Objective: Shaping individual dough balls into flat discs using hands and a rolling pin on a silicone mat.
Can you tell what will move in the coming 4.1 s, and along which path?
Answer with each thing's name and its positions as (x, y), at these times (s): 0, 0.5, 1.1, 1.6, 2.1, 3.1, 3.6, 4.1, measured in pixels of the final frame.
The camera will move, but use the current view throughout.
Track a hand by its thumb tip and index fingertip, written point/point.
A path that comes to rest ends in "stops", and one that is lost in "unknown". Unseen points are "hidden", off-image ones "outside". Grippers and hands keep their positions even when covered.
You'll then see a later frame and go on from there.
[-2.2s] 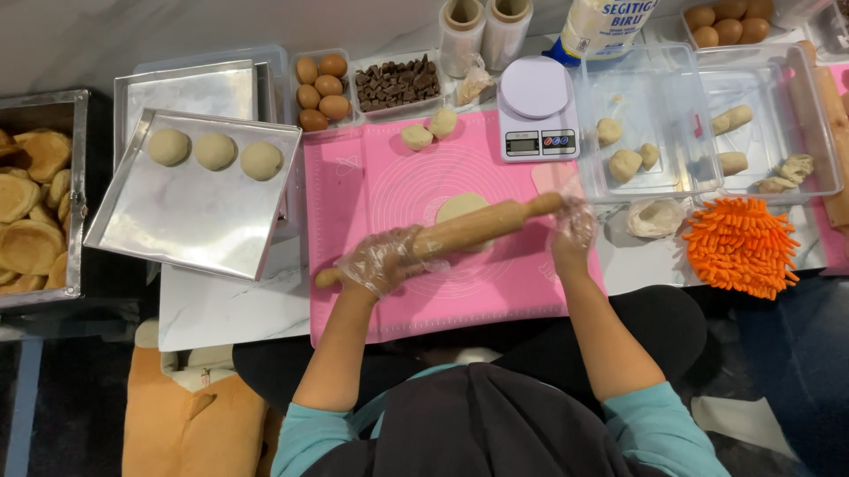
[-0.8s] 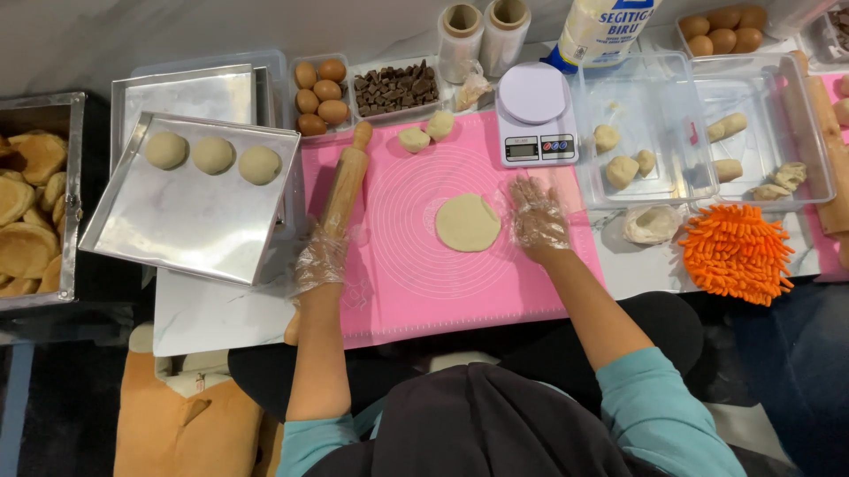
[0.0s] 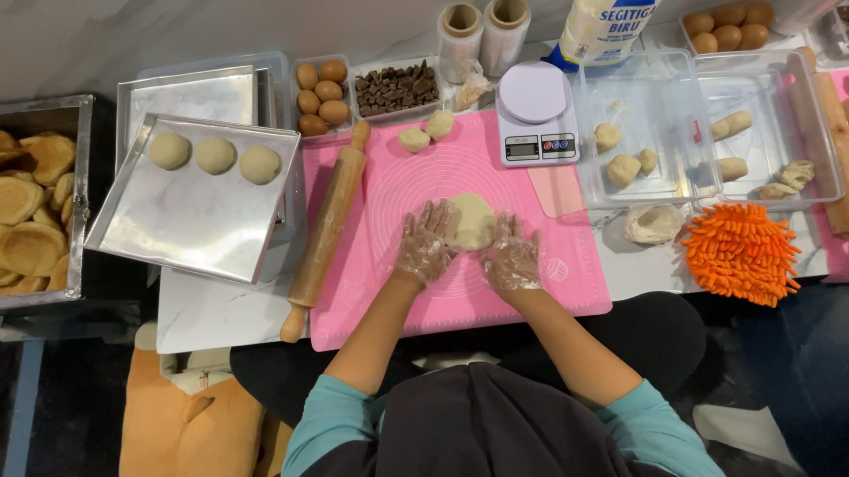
left hand: (457, 252)/(447, 211) (440, 241)/(440, 209) (440, 229)/(439, 199) (458, 232)/(458, 192) (454, 275)/(440, 230) (448, 228)/(457, 185) (442, 227)/(451, 193) (439, 241)/(439, 207)
right hand: (474, 256)/(497, 215) (469, 262)/(509, 218) (468, 261)/(497, 207) (465, 248)/(471, 192) (458, 278)/(499, 232) (451, 251)/(463, 194) (453, 240)/(460, 194) (460, 261)/(493, 210)

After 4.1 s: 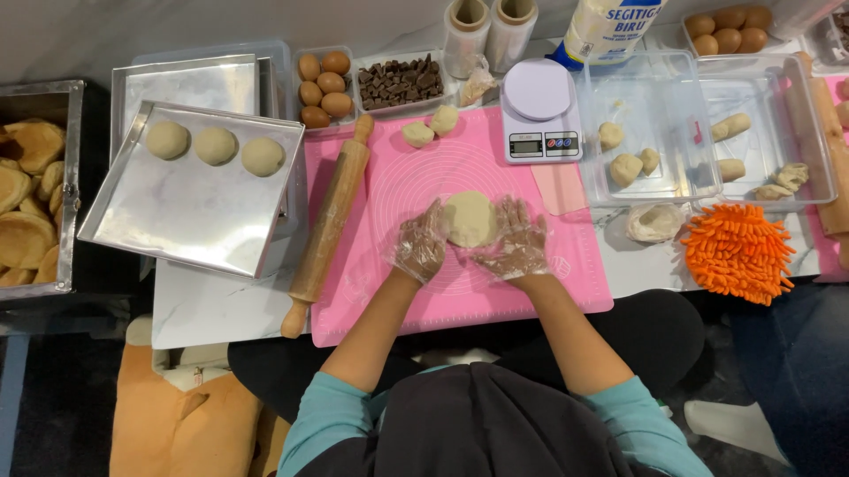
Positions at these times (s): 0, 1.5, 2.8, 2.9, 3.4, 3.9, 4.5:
left hand: (441, 236)/(442, 202) (456, 246)/(439, 208) (427, 218)/(426, 196) (428, 217)/(425, 196) (417, 172)/(424, 157) (400, 99)/(415, 95) (405, 74)/(401, 79)
right hand: (463, 256)/(496, 206) (480, 256)/(508, 224) (437, 241)/(436, 206) (445, 233)/(445, 199) (514, 208)/(517, 206) stops

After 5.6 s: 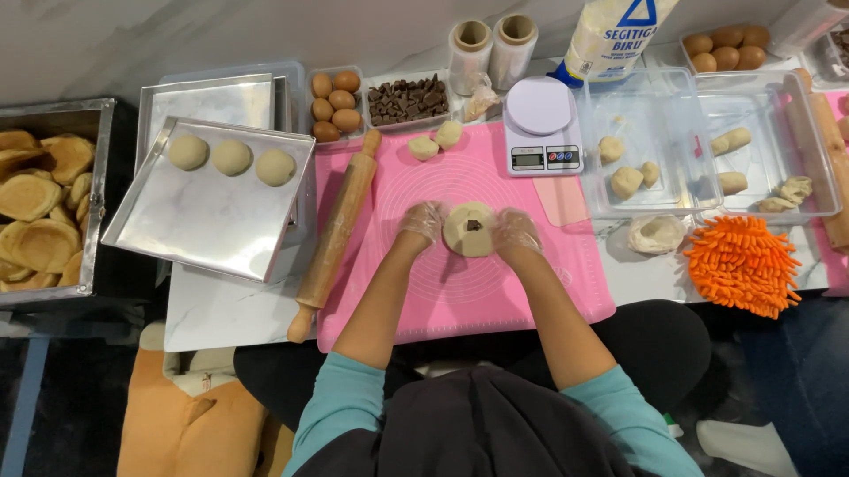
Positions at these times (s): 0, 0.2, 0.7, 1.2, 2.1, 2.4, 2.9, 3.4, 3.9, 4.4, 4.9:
pale dough piece: (471, 229) (472, 229) (478, 219) (479, 236) (460, 215) (456, 220) (462, 225) (463, 233) (465, 240) (464, 245) (458, 233)
left hand: (442, 214)/(443, 211) (459, 219)/(453, 212) (467, 211)/(460, 207) (435, 214)/(458, 228) (436, 207)/(471, 200) (440, 201)/(476, 197) (451, 201)/(482, 197) (463, 203)/(488, 205) (461, 198)/(485, 210) (449, 204)/(491, 205) (457, 203)/(486, 195)
right hand: (495, 229)/(495, 230) (488, 227)/(488, 231) (495, 208)/(497, 203) (497, 238)/(497, 224) (465, 229)/(470, 221) (463, 235)/(471, 229) (468, 232)/(474, 226) (469, 235)/(472, 228) (475, 235)/(471, 223) (458, 231)/(464, 226) (471, 241)/(473, 228)

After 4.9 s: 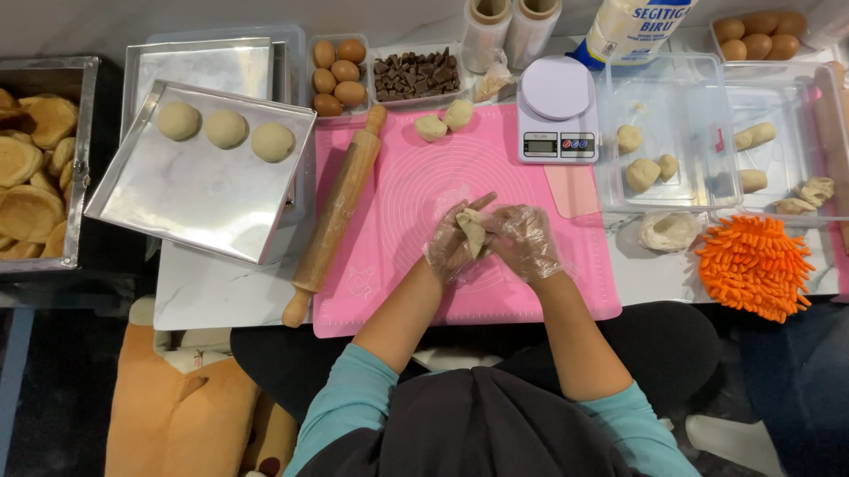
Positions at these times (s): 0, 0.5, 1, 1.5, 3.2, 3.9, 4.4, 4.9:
left hand: (473, 199)/(503, 192) (470, 207)/(491, 202) (470, 203)/(477, 204) (478, 209)/(498, 208) (482, 205)/(489, 210) (467, 196)/(480, 200) (461, 196)/(476, 199) (479, 208)/(486, 214)
right hand: (482, 238)/(486, 225) (483, 235)/(488, 224) (465, 245)/(481, 237) (485, 236)/(490, 232) (479, 228)/(488, 228) (503, 215)/(505, 221) (471, 243)/(498, 223) (481, 224)/(492, 233)

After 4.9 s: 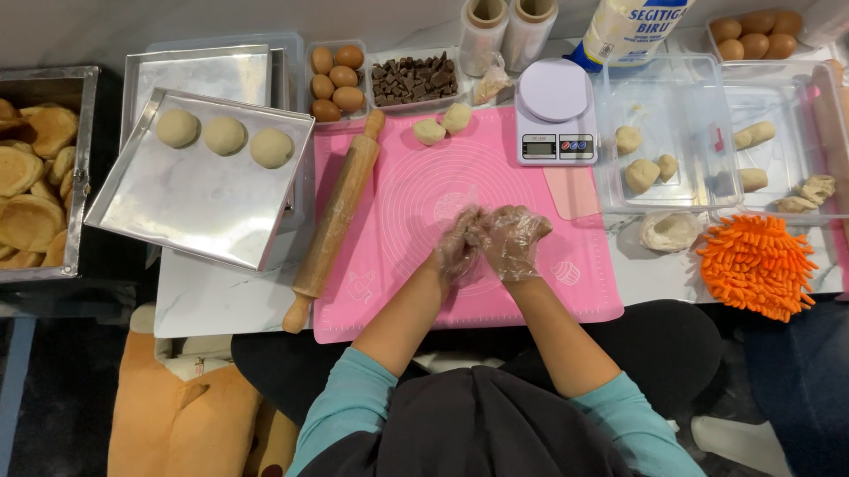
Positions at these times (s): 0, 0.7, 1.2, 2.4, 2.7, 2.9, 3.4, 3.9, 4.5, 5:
pale dough piece: (475, 233) (472, 231) (474, 231) (475, 228) (470, 227) (468, 231) (468, 226) (470, 218) (470, 225) (501, 203)
left hand: (480, 211)/(486, 216) (475, 213)/(487, 221) (479, 211)/(489, 206) (473, 224)/(483, 182) (472, 222)/(483, 180) (467, 222)/(475, 183) (445, 204)/(469, 200) (473, 218)/(482, 198) (455, 217)/(478, 193) (434, 204)/(486, 192)
right hand: (481, 226)/(493, 235) (481, 228)/(495, 229) (474, 232)/(479, 229) (484, 231)/(488, 229) (489, 236)/(494, 225) (486, 233)/(484, 225) (484, 231)/(488, 230) (482, 236)/(479, 230) (497, 216)/(501, 213) (510, 207)/(513, 192)

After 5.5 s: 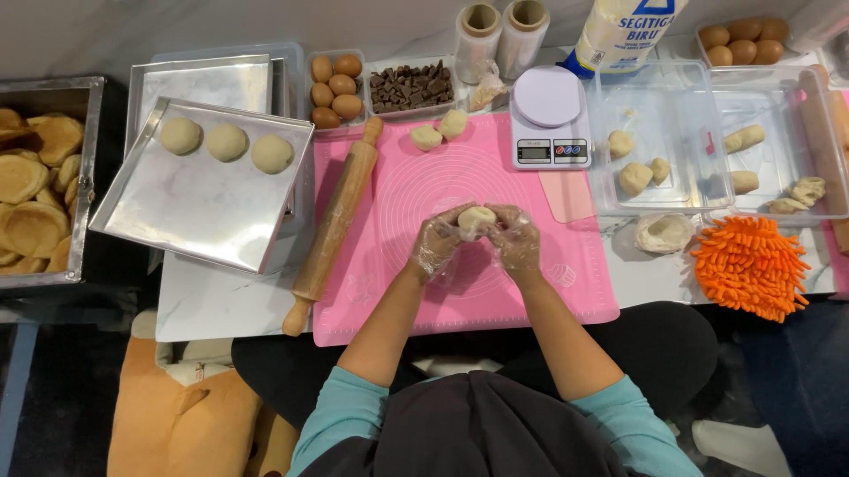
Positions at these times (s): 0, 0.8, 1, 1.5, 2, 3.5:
pale dough piece: (476, 221) (478, 239) (477, 248) (471, 230) (473, 225) (483, 228)
left hand: (477, 233)/(471, 201) (477, 235)/(483, 226) (475, 237)/(479, 209) (471, 217)/(473, 204) (487, 237)/(484, 204) (479, 243)/(485, 218)
right hand: (477, 225)/(488, 206) (489, 223)/(489, 227) (487, 233)/(485, 233) (474, 245)/(475, 220) (482, 225)/(482, 204) (484, 229)/(490, 210)

